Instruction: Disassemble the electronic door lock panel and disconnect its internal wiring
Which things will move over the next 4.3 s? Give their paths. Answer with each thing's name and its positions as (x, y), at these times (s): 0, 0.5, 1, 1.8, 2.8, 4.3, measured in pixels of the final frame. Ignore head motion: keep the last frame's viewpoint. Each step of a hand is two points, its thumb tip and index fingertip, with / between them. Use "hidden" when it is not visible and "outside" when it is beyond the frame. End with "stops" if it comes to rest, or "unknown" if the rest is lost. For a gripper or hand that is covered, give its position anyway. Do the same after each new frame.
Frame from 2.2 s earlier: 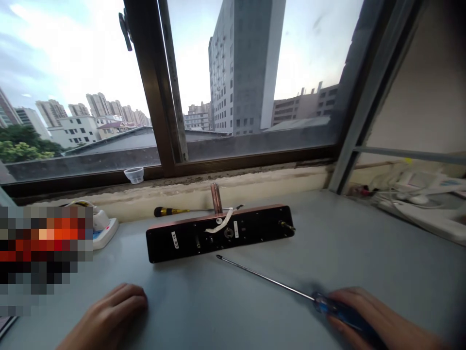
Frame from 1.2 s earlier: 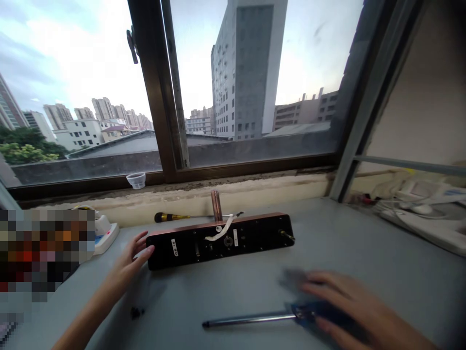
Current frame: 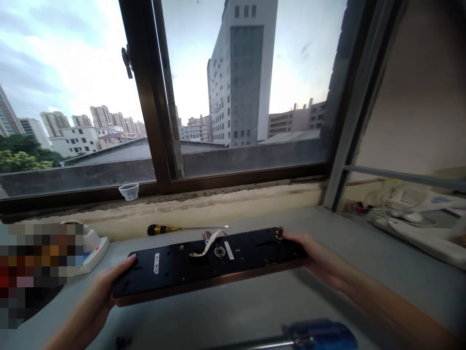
copper-colored door lock housing: (210, 270) (206, 268) (205, 250) (208, 249) (205, 245) (205, 245)
long black back plate: (210, 262) (206, 258) (204, 241) (207, 239) (202, 222) (215, 205)
right hand: (279, 233)/(273, 240) (274, 230)/(268, 232) (261, 221)/(256, 223) (257, 222)/(255, 225) (259, 205)/(256, 212) (228, 210)/(213, 200)

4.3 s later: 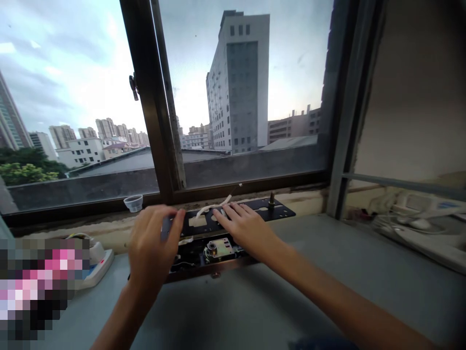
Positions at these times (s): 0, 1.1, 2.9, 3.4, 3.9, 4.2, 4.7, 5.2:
blue-handled screwdriver: outside outside outside outside outside outside (287, 340) (262, 304)
long black back plate: (217, 218) (242, 175) hidden hidden outside stops
left hand: (184, 218)/(182, 224) (196, 229)/(197, 234) (159, 230)/(161, 228) (152, 213)/(154, 210) (167, 231)/(169, 227) (207, 246)/(212, 247) (213, 249)/(216, 241) (215, 248)/(219, 248)
right hand: (230, 221)/(215, 211) (284, 192)/(269, 181) unknown

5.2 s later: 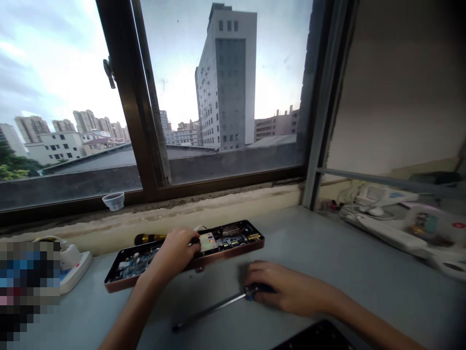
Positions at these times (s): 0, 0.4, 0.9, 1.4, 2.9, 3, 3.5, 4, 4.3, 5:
blue-handled screwdriver: (242, 295) (236, 285) stops
small rectangular metal plate: (207, 241) (207, 242) (213, 236) (295, 300) (305, 305) stops
small round metal spindle hub: hidden hidden hidden hidden (226, 255) (255, 287) (286, 312) (289, 316) stops
left hand: (198, 244)/(203, 243) (197, 243)/(203, 246) (208, 238)/(212, 241) (284, 305)/(287, 302) (233, 261)/(231, 261) (261, 293)/(259, 288) (299, 324)/(287, 311) (152, 239)/(150, 233) (146, 247)/(149, 243) (140, 240)/(143, 256)
right hand: (258, 297)/(247, 294) (248, 282)/(240, 278) (269, 247)/(259, 249) (291, 227)/(281, 228) (288, 231)/(278, 233) (288, 231)/(278, 232) (289, 233)/(277, 234) (262, 239)/(255, 244) (187, 242)/(186, 247) (223, 263)/(204, 228)

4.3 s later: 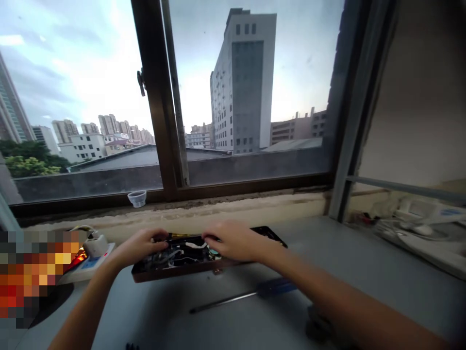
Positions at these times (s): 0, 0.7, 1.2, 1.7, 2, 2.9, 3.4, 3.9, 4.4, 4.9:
copper-colored door lock housing: (208, 253) (213, 252) (206, 254) (210, 259) (210, 259) (212, 261) stops
left hand: (169, 242)/(170, 239) (162, 236)/(164, 251) (154, 237)/(153, 252) (153, 242)/(157, 256) (153, 245)/(157, 258) stops
right hand: (209, 241)/(207, 246) (243, 266)/(223, 229) (242, 260)/(227, 230) (244, 272)/(233, 234) (242, 266)/(233, 237) (178, 260)/(181, 263) (179, 256)/(179, 263) stops

